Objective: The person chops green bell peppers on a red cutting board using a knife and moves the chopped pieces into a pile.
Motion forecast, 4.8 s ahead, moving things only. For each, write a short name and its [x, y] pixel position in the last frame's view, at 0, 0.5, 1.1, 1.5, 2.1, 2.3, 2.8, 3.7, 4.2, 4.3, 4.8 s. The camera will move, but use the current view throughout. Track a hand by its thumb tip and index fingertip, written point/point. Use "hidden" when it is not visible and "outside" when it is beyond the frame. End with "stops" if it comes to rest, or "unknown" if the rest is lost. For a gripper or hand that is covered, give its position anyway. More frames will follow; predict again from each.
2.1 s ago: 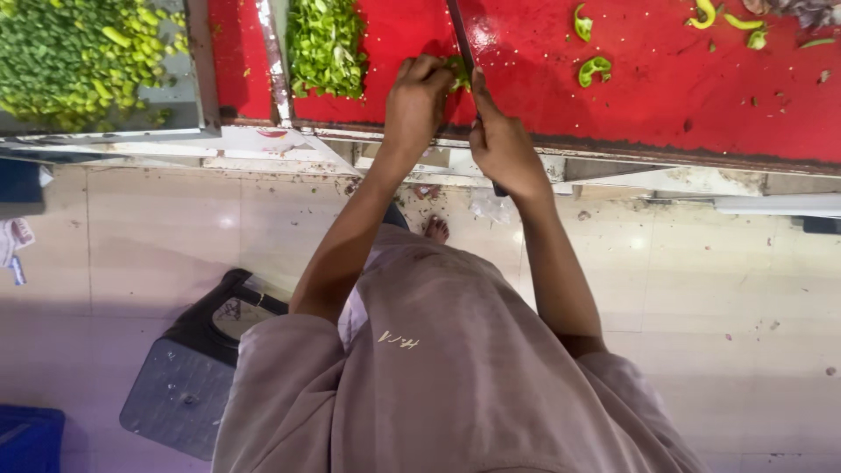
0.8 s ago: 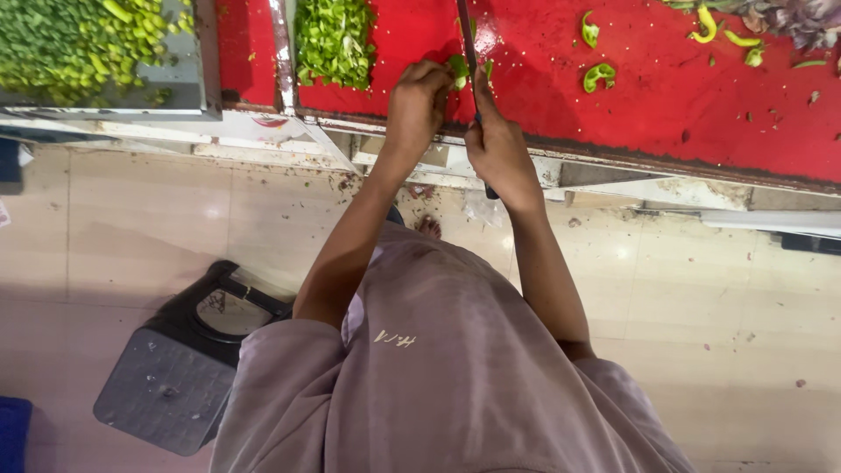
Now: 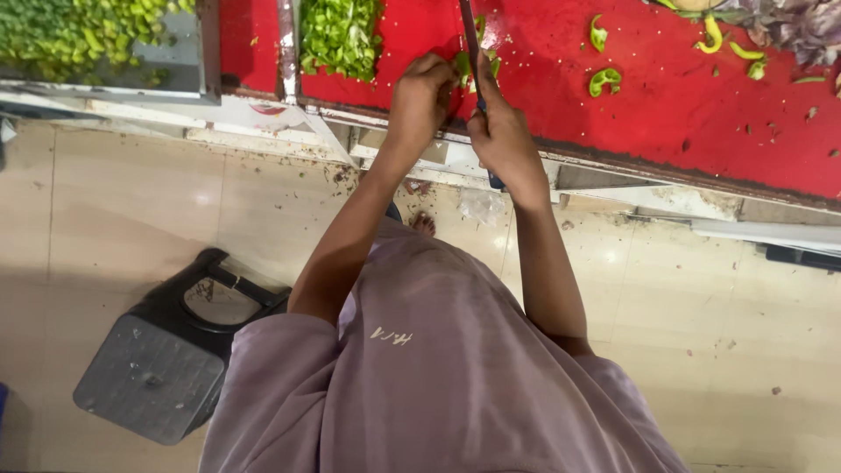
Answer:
long dark knife: [478, 81] [470, 116] [471, 87] [457, 95] [497, 79] [472, 88] [474, 107] [477, 101] [470, 100] [468, 106] [505, 108]
small batch of green pepper pieces: [473, 66] [481, 61] [484, 58] [479, 52] [511, 47] [522, 72] stops
left hand: [442, 90]/[453, 75] [440, 81]/[451, 73] [442, 86]/[449, 74] [434, 83]/[444, 68] [449, 70]/[452, 60] [447, 73]/[452, 68] [442, 82]/[453, 78] [444, 100]/[457, 92] [452, 91]/[455, 84] [452, 89]/[455, 81] [463, 83]/[467, 69]
right hand: [479, 124]/[484, 55] [471, 166]/[481, 111] [477, 124]/[472, 60] [459, 156]/[458, 98] [496, 139]/[508, 74] [478, 150]/[486, 82] [472, 167]/[487, 107] [472, 159]/[489, 98] [461, 165]/[474, 108] [459, 178]/[474, 121] [490, 142]/[515, 87]

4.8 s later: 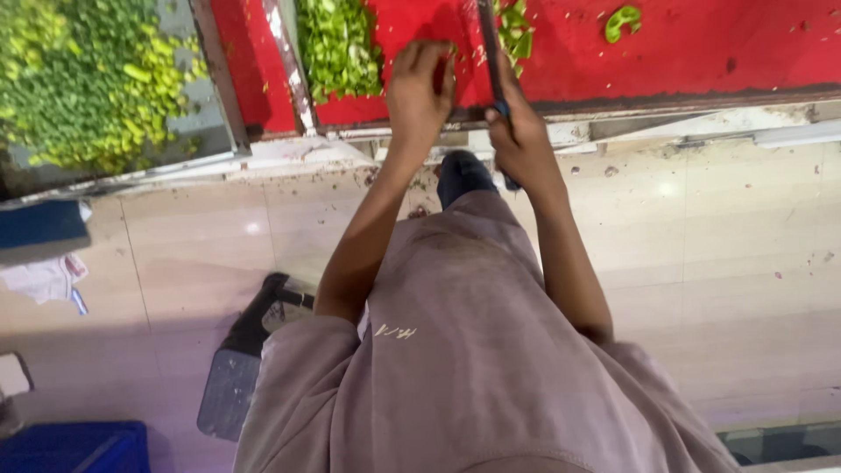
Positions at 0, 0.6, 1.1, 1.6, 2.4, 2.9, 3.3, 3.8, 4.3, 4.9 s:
long dark knife: [495, 76] [540, 91] [486, 90] [469, 68] [476, 99] [497, 91] [464, 99] [454, 96] [534, 92] [499, 90]
small batch of green pepper pieces: [515, 34] [502, 26] [494, 16] [495, 23] [495, 23] [495, 23] [495, 23] [495, 23] [492, 22] [500, 18]
left hand: [449, 63]/[448, 48] [480, 78]/[483, 58] [453, 70]/[455, 63] [447, 70]/[455, 59] [442, 68]/[448, 46] [448, 97]/[436, 64] [436, 83]/[441, 76] [426, 78]/[432, 72] [498, 48]/[474, 21] [465, 46]/[468, 39]
right hand: [490, 115]/[500, 52] [535, 152]/[555, 92] [494, 150]/[495, 92] [478, 126]/[476, 68] [488, 167]/[489, 112] [500, 138]/[507, 74] [472, 154]/[472, 97] [469, 163]/[467, 107] [526, 151]/[542, 93] [499, 158]/[506, 99]

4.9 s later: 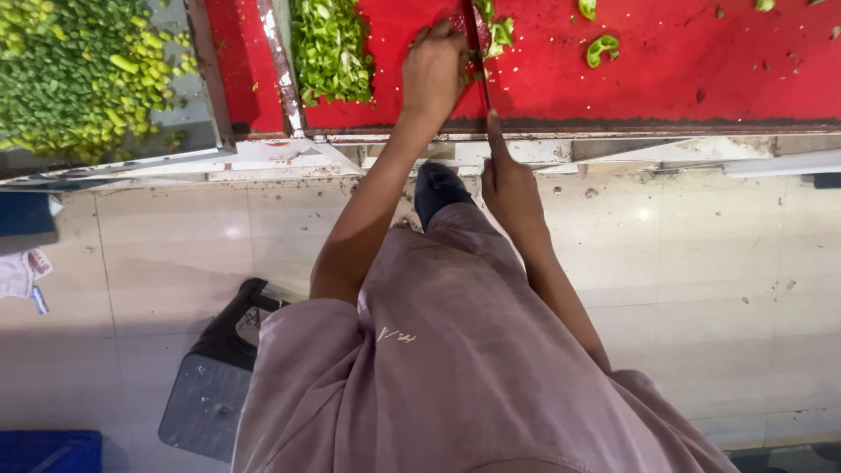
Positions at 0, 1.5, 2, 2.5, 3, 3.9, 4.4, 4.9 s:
long dark knife: [488, 102] [482, 105] [549, 74] [509, 60] [503, 43] [488, 88] [494, 88] [562, 76]
small batch of green pepper pieces: [491, 34] [497, 32] [509, 38] [503, 29] [500, 22] [497, 17] [502, 17] [503, 37]
left hand: [458, 59]/[460, 53] [455, 57]/[459, 47] [501, 19]/[502, 16] [474, 39]/[482, 22] [470, 41]/[484, 34] [459, 47]/[466, 32] [462, 40]/[469, 32] outside
right hand: [486, 168]/[494, 112] [482, 172]/[489, 117] [540, 140]/[559, 73] [505, 122]/[519, 64] [505, 101]/[517, 45] [487, 144]/[497, 87] [490, 140]/[503, 80] [549, 132]/[565, 68]

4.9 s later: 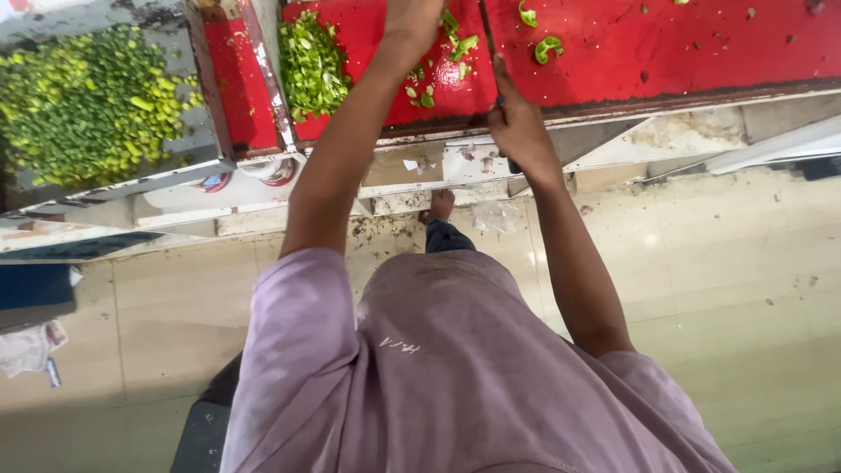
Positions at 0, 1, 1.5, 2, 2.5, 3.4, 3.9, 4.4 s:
long dark knife: [495, 63] [459, 55] [453, 65] [453, 73] [455, 63] [447, 74] [470, 71] [461, 83]
left hand: [432, 9]/[435, 10] [429, 38]/[432, 33] [426, 44]/[427, 36] unknown
right hand: [495, 114]/[497, 56] [468, 98]/[465, 46] [460, 101]/[459, 47] [460, 110]/[461, 55] [459, 100]/[462, 51] [449, 125]/[452, 74] [464, 115]/[478, 65] [463, 139]/[466, 88]

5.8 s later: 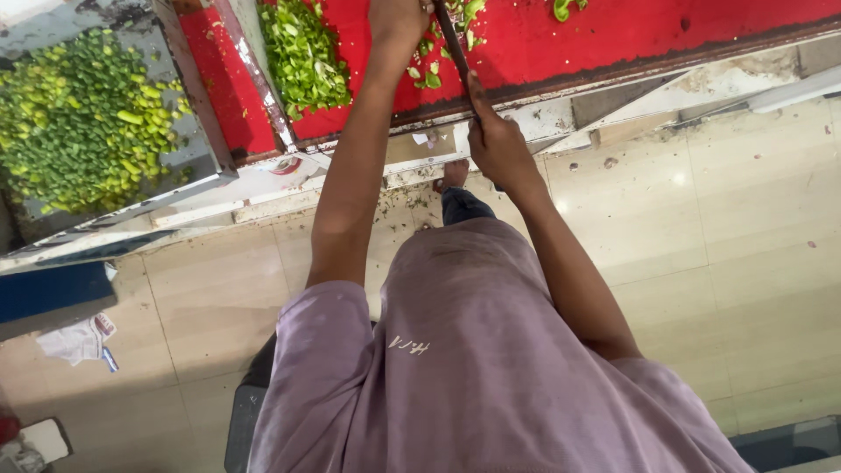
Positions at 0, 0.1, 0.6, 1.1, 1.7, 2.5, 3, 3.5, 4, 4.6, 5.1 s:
long dark knife: [465, 74] [463, 63] [519, 80] [502, 77] [489, 75] [493, 71] [502, 73] [508, 68] [506, 72] [504, 83] [508, 75]
small batch of green pepper pieces: [452, 26] [453, 26] [476, 31] [451, 36] [450, 32] [469, 39] [429, 47] [425, 49] [420, 59] stops
left hand: [423, 4]/[425, 2] [426, 8]/[426, 4] [478, 17]/[469, 10] [467, 22]/[472, 17] [459, 39]/[468, 27] [460, 27]/[464, 16] [479, 50]/[482, 44] [479, 48]/[479, 45] [478, 49]/[481, 47] [475, 60]/[480, 55] [476, 51]/[479, 54]
right hand: [475, 128]/[474, 69] [469, 109]/[471, 49] [515, 129]/[531, 69] [504, 138]/[509, 80] [494, 143]/[501, 84] [498, 122]/[501, 63] [503, 127]/[511, 69] [514, 123]/[513, 65] [511, 125]/[509, 66] [509, 133]/[513, 76] [513, 125]/[518, 67]

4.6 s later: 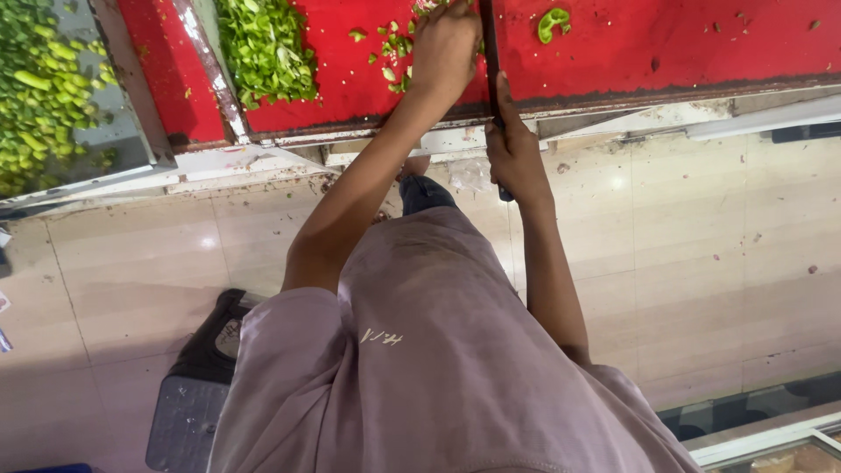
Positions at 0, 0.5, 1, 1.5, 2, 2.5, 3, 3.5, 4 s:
long dark knife: [494, 79] [500, 72] [491, 74] [506, 64] [443, 70] [373, 86] [359, 69] [330, 72] [345, 69]
small batch of green pepper pieces: [405, 42] [406, 44] [406, 47] [464, 25] [409, 47] [343, 51] [317, 43] [280, 51] [259, 50]
left hand: [464, 50]/[471, 45] [467, 41]/[470, 45] [468, 48]/[472, 48] [436, 30]/[444, 17] [329, 108]/[326, 95] [329, 126]/[328, 113] [342, 91]/[335, 80] [320, 158]/[315, 149] [332, 160]/[330, 150]
right hand: [493, 131]/[505, 73] [499, 124]/[512, 65] [489, 126]/[498, 68] [497, 113]/[511, 52] [436, 142]/[450, 74] [376, 141]/[374, 71] [380, 133]/[370, 70] [340, 133]/[334, 73] [357, 131]/[356, 70]

